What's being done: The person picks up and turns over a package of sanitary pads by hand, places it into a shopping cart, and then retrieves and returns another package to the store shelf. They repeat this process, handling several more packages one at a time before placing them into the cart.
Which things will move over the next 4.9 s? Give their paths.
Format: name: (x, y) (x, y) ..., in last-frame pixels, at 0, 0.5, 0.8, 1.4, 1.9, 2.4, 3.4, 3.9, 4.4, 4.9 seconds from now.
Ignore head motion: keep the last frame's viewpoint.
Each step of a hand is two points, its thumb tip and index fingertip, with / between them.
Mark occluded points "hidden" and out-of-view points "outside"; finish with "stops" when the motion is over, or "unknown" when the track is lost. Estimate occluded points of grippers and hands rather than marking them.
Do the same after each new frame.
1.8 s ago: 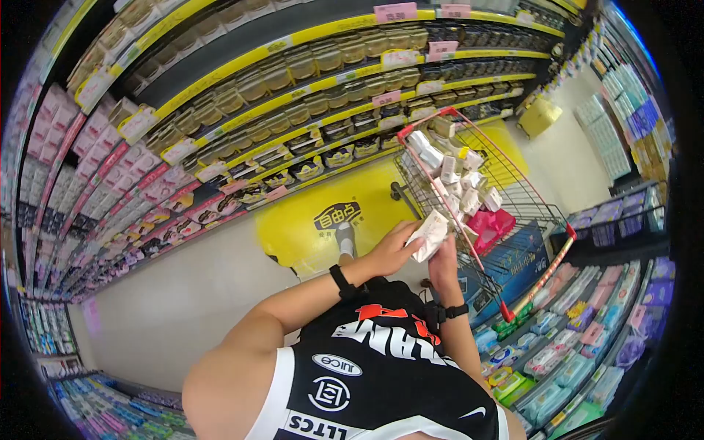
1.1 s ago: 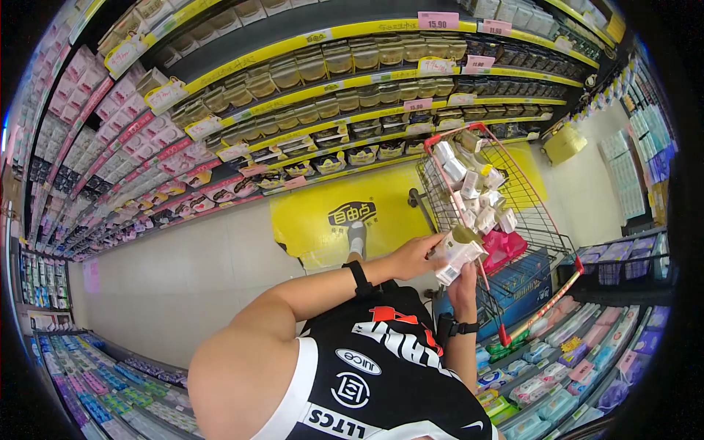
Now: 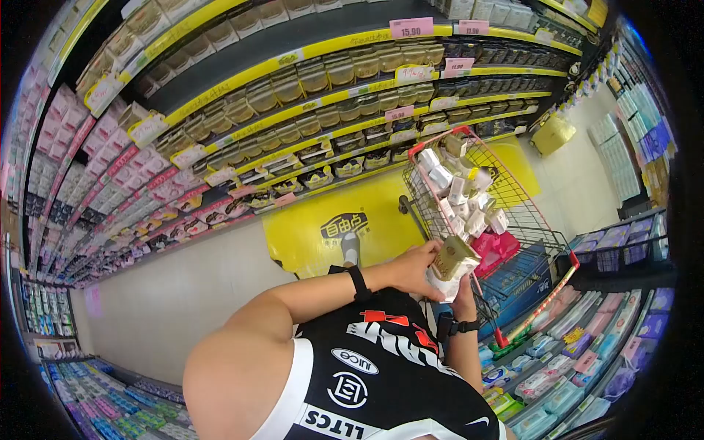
gold and white sanitary pad pack: (452, 267) (455, 223) (478, 211) (465, 174) hidden hidden hidden hidden hidden hidden
gold and white sanitary pad pack: hidden hidden outside outside outside outside (464, 30) (395, 133) (381, 149) (383, 142)
left hand: (439, 297)/(444, 259) (437, 227)/(441, 201) (404, 209)/(409, 198) (351, 163)/(354, 158) (359, 141)/(360, 136) (369, 123)/(367, 121) (381, 119)/(379, 117) (380, 129)/(372, 121) (369, 153)/(364, 113) (373, 154)/(366, 104)
right hand: (466, 274)/(449, 252) (459, 223)/(461, 211) (483, 209)/(475, 200) (471, 173)/(460, 173) outside outside (482, 25)/(458, 12) (404, 115)/(392, 111) (391, 138)/(375, 137) (402, 136)/(395, 133)

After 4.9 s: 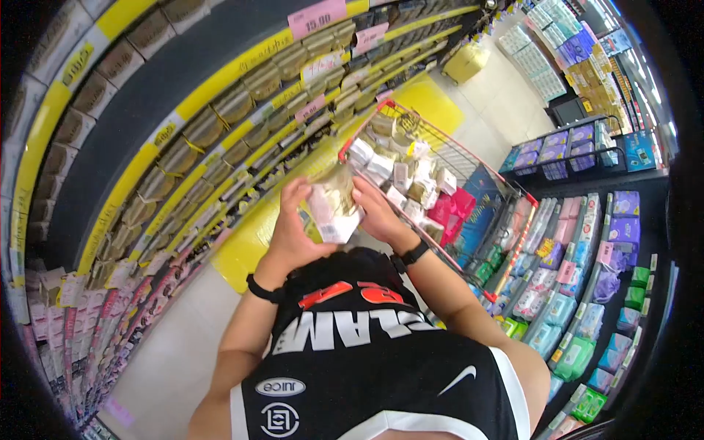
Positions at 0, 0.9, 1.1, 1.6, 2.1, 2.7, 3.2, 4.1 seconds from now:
gold and white sanitary pad pack: (334, 205) (403, 179) (417, 168) (412, 164) (399, 164) (433, 182) (447, 171) hidden
left hand: (335, 237)/(308, 188) (416, 200)/(404, 144) (423, 189)/(416, 145) (426, 190)/(401, 139) (402, 186)/(406, 135) (373, 129)/(375, 110) (366, 110)/(364, 96) (351, 106)/(346, 100)
right hand: (354, 189)/(340, 180) (413, 169)/(397, 160) (433, 157)/(424, 154) (421, 163)/(421, 137) (417, 148)/(397, 131) (456, 174)/(439, 173) (454, 175)/(449, 175) outside

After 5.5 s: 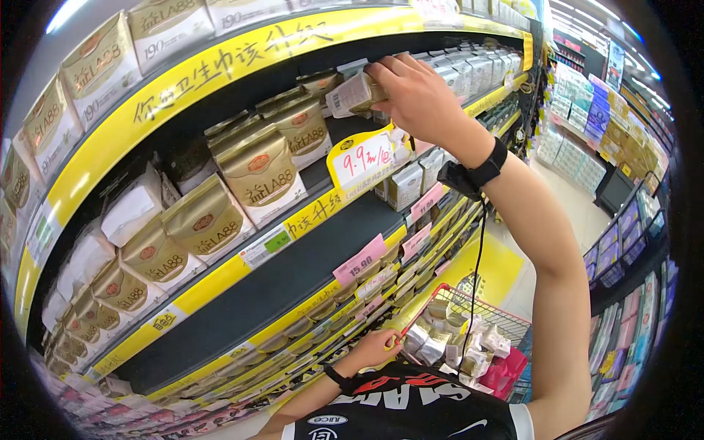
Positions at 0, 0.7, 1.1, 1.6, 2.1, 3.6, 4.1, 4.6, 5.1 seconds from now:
gold and white sanitary pad pack: (356, 95) (332, 97) stops
gold and white sanitary pad pack: (303, 132) (303, 132) (303, 132) (308, 137) (422, 167) (471, 390) (489, 402) (491, 397) (486, 411)
left hand: (401, 347)/(399, 339) (373, 354)/(368, 344) (367, 352)/(354, 327) (378, 352)/(371, 326) (384, 360)/(386, 345) (467, 401)/(459, 395) (490, 409)/(484, 392) stops
right hand: (380, 102)/(373, 73) (331, 94)/(319, 81) (332, 92)/(308, 79) (319, 137)/(297, 106) (427, 190)/(463, 144) (482, 392)/(482, 379) (484, 421)/(491, 394) (507, 397)/(510, 385) (487, 425)/(499, 389)

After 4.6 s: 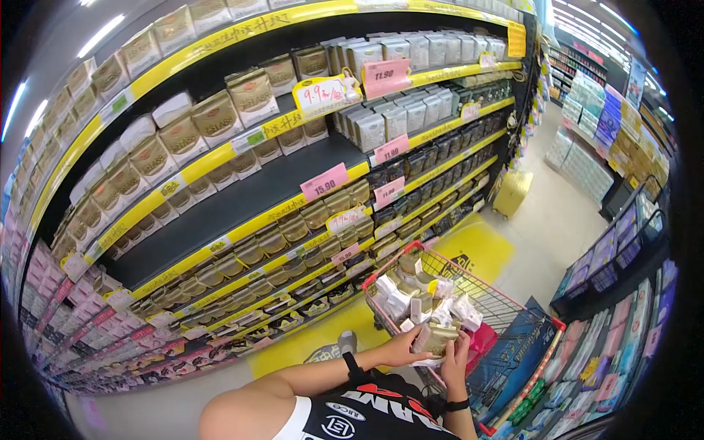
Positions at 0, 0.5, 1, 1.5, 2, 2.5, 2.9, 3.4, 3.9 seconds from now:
gold and white sanitary pad pack: (436, 341) (428, 353) (432, 355) (429, 343) (437, 343) (454, 298) (445, 287) hidden hidden
left hand: (428, 353)/(426, 328) (426, 354)/(429, 328) (425, 358)/(428, 343) (422, 348)/(417, 336) (417, 342)/(422, 335) (378, 289)/(381, 280) (351, 258)/(354, 255) (349, 252)/(351, 252) (336, 243)/(338, 244)
right hand: (451, 342)/(456, 330) (419, 361)/(441, 328) (432, 359)/(454, 329) (443, 341)/(444, 332) (431, 343)/(441, 322) (441, 298)/(457, 285) (429, 285)/(453, 276) (382, 197)/(384, 187) (276, 121)/(279, 84)

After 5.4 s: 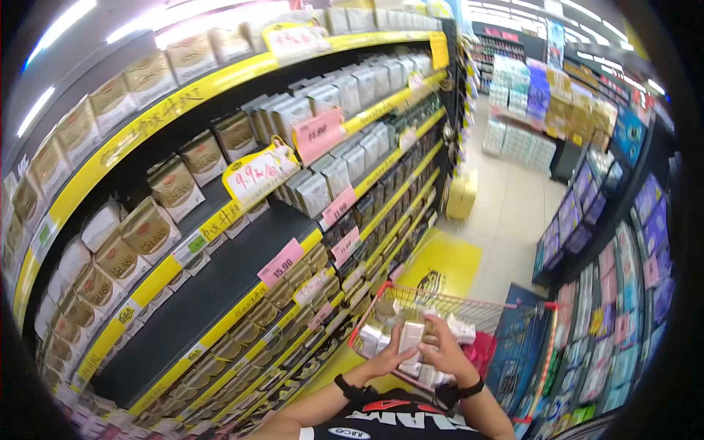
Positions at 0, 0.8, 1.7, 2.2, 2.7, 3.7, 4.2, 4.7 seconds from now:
gold and white sanitary pad pack: (410, 340) (363, 319) (388, 321) (386, 327) (370, 336) (348, 350) (390, 341) (440, 359)
left hand: (413, 350)/(405, 327) (385, 344)/(363, 317) (380, 349)/(380, 328) (391, 346)/(392, 325) (384, 350)/(387, 323) (373, 353)/(371, 325) (387, 347)/(384, 320) (386, 351)/(391, 334)
right hand: (417, 348)/(426, 319) (388, 348)/(400, 319) (407, 342)/(413, 326) (412, 345)/(411, 319) (400, 349)/(398, 328) (380, 349)/(385, 327) (410, 343)/(412, 327) (443, 365)/(455, 359)

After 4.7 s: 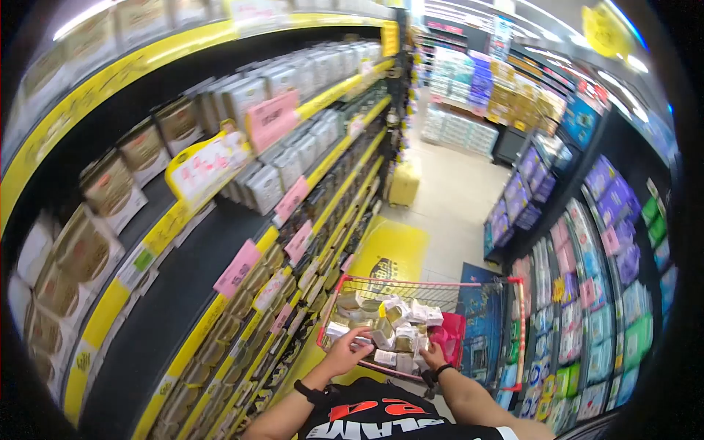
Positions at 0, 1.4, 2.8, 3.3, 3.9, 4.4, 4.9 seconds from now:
gold and white sanitary pad pack: (114, 191) (133, 163) (429, 359) (437, 356) (439, 360) (417, 357) (407, 338)
left hand: (371, 349)/(371, 330) (268, 341)/(267, 333) (426, 374)/(432, 346) (443, 367)/(449, 338) (451, 368)/(448, 345) (420, 366)/(413, 355) (371, 374)/(362, 361)
right hand: (420, 350)/(429, 343) (129, 192)/(121, 154) (446, 349)/(438, 340) (455, 346)/(450, 336) (451, 353)/(448, 349) (419, 355)/(423, 351) (408, 352)/(412, 342)

